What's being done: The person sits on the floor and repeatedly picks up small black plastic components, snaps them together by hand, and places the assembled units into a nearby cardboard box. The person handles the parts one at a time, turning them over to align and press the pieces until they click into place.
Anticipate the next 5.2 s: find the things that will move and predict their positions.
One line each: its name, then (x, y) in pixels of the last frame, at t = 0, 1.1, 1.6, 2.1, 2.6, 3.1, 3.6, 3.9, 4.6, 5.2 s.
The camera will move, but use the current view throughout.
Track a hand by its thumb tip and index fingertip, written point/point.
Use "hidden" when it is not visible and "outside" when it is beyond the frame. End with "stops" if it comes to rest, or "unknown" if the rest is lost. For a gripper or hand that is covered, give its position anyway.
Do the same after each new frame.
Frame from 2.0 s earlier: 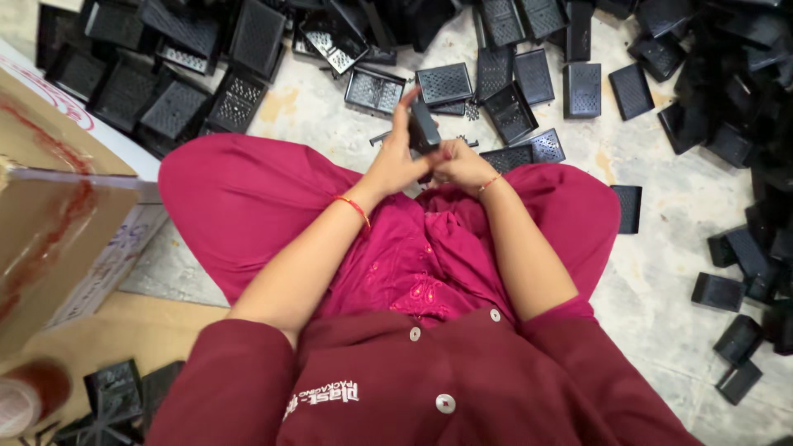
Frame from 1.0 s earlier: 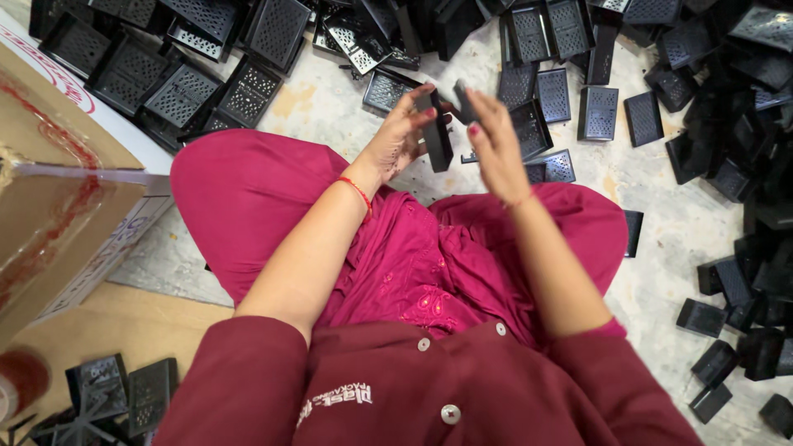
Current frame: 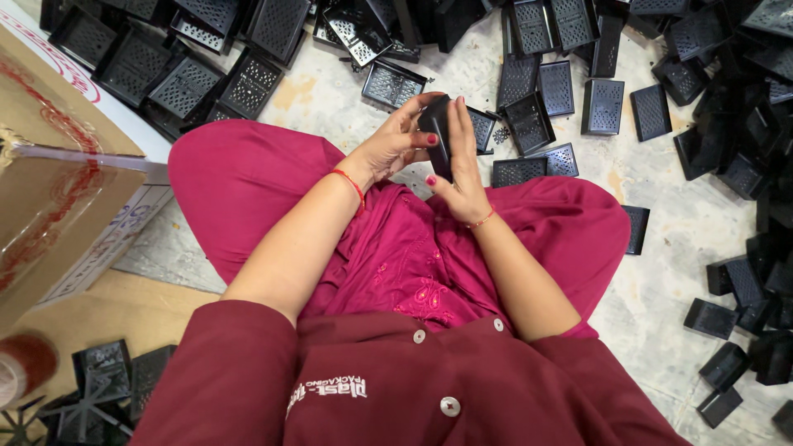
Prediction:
black perforated plastic case half: (394, 85) (394, 85) (394, 85) (390, 90) (369, 115) (371, 94) (440, 132) (440, 136) (438, 140) (431, 110)
black perforated plastic case half: (477, 126) (467, 126) (460, 122) (435, 162) (434, 147) (466, 126) (462, 128) (450, 134) (447, 139) (439, 105)
left hand: (435, 137)/(442, 95) outside (364, 108)/(353, 87) (391, 123)/(397, 118) (372, 95)/(356, 74) (389, 101)/(357, 52) (432, 128)/(437, 87) (437, 134)/(443, 89) (436, 138)/(442, 96) (404, 87)/(422, 64)
right hand: (432, 175)/(457, 103) (454, 152)/(456, 141) (452, 140)/(459, 136) (444, 148)/(448, 129) (432, 168)/(443, 119) (452, 134)/(470, 100) (465, 144)/(464, 113) (456, 148)/(455, 116) (451, 152)/(447, 116) (453, 140)/(471, 112)

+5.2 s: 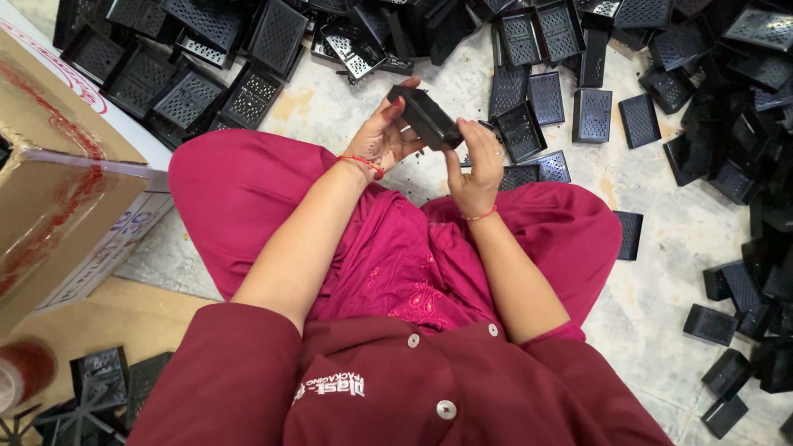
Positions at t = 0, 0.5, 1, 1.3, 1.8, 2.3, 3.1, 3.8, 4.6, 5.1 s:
black perforated plastic case half: (423, 120) (382, 113) hidden hidden hidden hidden hidden hidden hidden hidden
black perforated plastic case half: (430, 115) (388, 110) hidden hidden hidden hidden hidden hidden hidden hidden
black perforated plastic case half: (519, 131) (519, 131) (505, 123) (497, 117) (403, 124) (385, 77) (390, 102) (420, 99) (436, 134) (432, 136)
black perforated plastic case half: hidden hidden hidden hidden hidden outside (406, 80) (458, 107) (448, 134) (443, 137)
left hand: (395, 98)/(414, 78) (358, 88)/(349, 92) unknown
right hand: (445, 149)/(461, 122) (436, 161)/(441, 144) (519, 145)/(530, 133) (518, 133)/(521, 129) (435, 136)/(431, 136) (416, 19)/outside (418, 104)/(418, 51) (457, 131)/(458, 83) (453, 156)/(447, 123) (448, 158)/(443, 129)

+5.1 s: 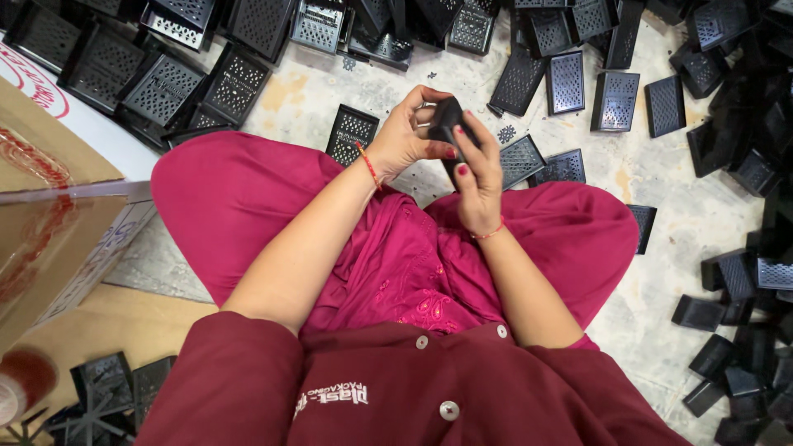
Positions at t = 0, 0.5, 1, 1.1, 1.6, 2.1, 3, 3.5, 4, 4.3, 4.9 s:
black perforated plastic case half: (445, 139) (444, 118) (441, 135) (444, 135) (442, 135) (444, 131) (452, 136) (448, 138) (434, 112) (433, 107) hidden
black perforated plastic case half: (455, 138) (453, 108) (451, 133) (454, 133) (451, 134) (455, 130) (460, 134) (457, 137) (442, 108) (437, 103) hidden
left hand: (452, 155)/(448, 100) (415, 98)/(435, 80) (442, 128)/(445, 79) (444, 133)/(449, 80) (451, 149)/(452, 86) (455, 149)/(454, 84) (450, 147)/(456, 86) (444, 129)/(451, 76) (414, 88)/(431, 70) (418, 76)/(422, 77) outside
right hand: (462, 164)/(456, 131) (450, 163)/(486, 114) (457, 159)/(461, 116) (461, 154)/(457, 116) (460, 158)/(454, 124) (463, 163)/(458, 127) (471, 162)/(467, 127) (443, 180)/(467, 111) (451, 149)/(463, 123) (455, 136)/(459, 118) (439, 134)/(440, 118)

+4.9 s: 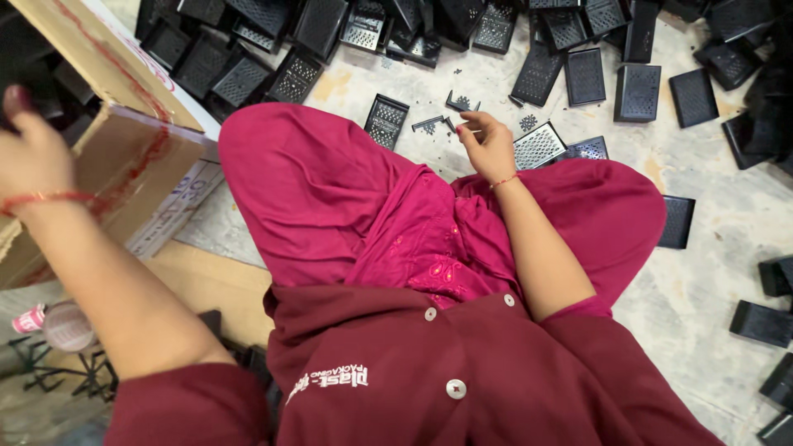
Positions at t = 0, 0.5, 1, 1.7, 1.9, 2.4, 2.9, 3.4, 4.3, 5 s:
black perforated plastic case half: (385, 121) (385, 121) (398, 121) (454, 113) (457, 116) (467, 120) (465, 116) (460, 116) (350, 68) hidden
black perforated plastic case half: (537, 147) (532, 150) (506, 122) (476, 109) (469, 110) (475, 112) (472, 108) (468, 108) (359, 70) hidden
black perforated plastic case half: (586, 150) (586, 150) (586, 150) (586, 150) (586, 150) (586, 150) (586, 150) (586, 150) (586, 150) (537, 125)
left hand: (28, 89)/(14, 104) (402, 105)/(379, 61) (387, 106)/(382, 93) (456, 105)/(452, 88) (457, 110)/(463, 77) (469, 122)/(471, 79) (468, 126)/(472, 77) (459, 119)/(463, 77) (325, 55)/(320, 52) (283, 86)/(268, 70)
right hand: (460, 129)/(462, 116) (546, 146)/(578, 117) (509, 119)/(514, 111) (476, 121)/(486, 83) (462, 132)/(470, 96) (485, 133)/(483, 100) (480, 132)/(476, 99) (461, 149)/(482, 88) (478, 139)/(490, 112) (526, 148)/(573, 102)

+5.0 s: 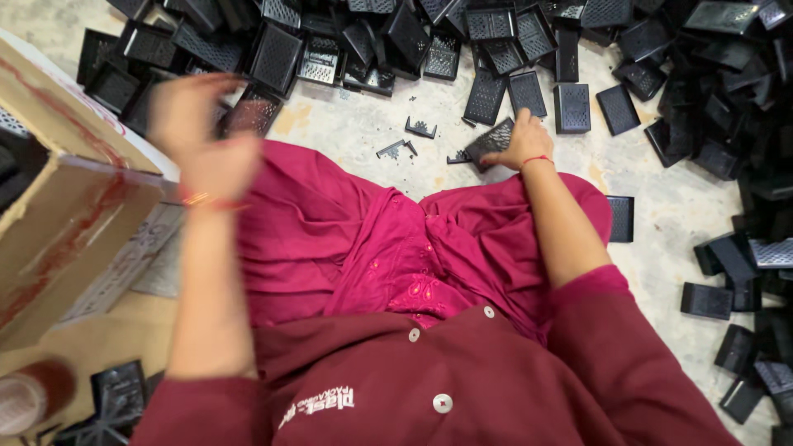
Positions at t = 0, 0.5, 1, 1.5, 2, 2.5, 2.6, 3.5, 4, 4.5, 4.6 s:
black perforated plastic case half: (491, 144) (403, 130) (399, 112) (407, 116) (410, 122) (411, 122) (410, 121) (397, 125) (380, 111) hidden hidden
black perforated plastic case half: (527, 94) (527, 94) (525, 96) (515, 89) (426, 126) (427, 132) (426, 132) (402, 128) (382, 104) hidden hidden
left hand: (245, 124)/(228, 109) (400, 112)/(423, 129) (373, 96)/(413, 93) (403, 110)/(408, 92) (417, 135)/(413, 97) (420, 144)/(415, 100) (420, 145)/(416, 100) (370, 88)/(382, 117) (361, 117)/(340, 96) (69, 119)/(18, 100) (113, 107)/(68, 87)
right hand: (483, 166)/(519, 121) (423, 166)/(426, 144) (511, 106)/(550, 70) (497, 100)/(498, 72) (436, 143)/(427, 117) (439, 147)/(429, 121) (438, 147)/(428, 121) (414, 155)/(420, 139) (433, 134)/(425, 139) (425, 133)/(430, 121) (434, 121)/(442, 106)

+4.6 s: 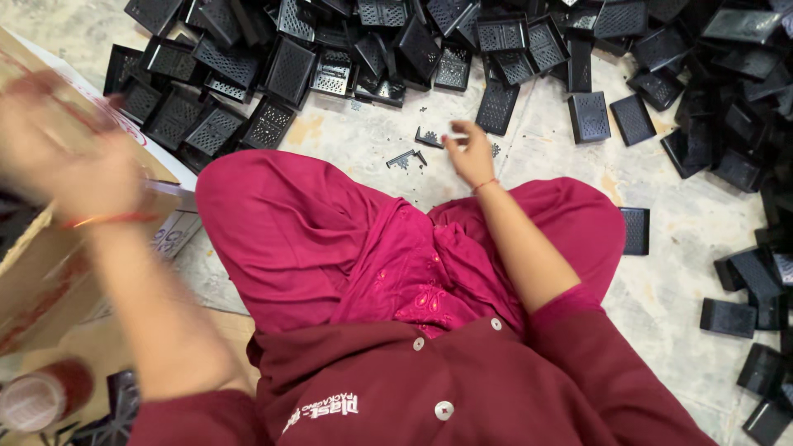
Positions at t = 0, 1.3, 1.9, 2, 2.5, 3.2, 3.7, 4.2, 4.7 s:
black perforated plastic case half: (497, 107) (401, 122) (414, 131) (423, 145) (422, 135) (422, 144) (423, 145) (424, 144) (433, 144)
black perforated plastic case half: (502, 35) (502, 35) (437, 128) (442, 139) (432, 153) (429, 125) (427, 135) (426, 132) (433, 141)
left hand: (134, 121)/(93, 103) (387, 112)/(412, 87) (415, 115)/(422, 91) (425, 139)/(434, 102) (416, 129)/(428, 98) (432, 139)/(417, 109) (432, 140)/(416, 116) (419, 119)/(412, 125) (428, 126)/(410, 119)
right hand: (444, 131)/(452, 117) (480, 112)/(505, 64) (463, 134)/(451, 126) (453, 140)/(459, 118) (447, 151)/(435, 134) (440, 145)/(440, 122) (442, 145)/(434, 124) (434, 151)/(440, 139) (460, 130)/(449, 130)

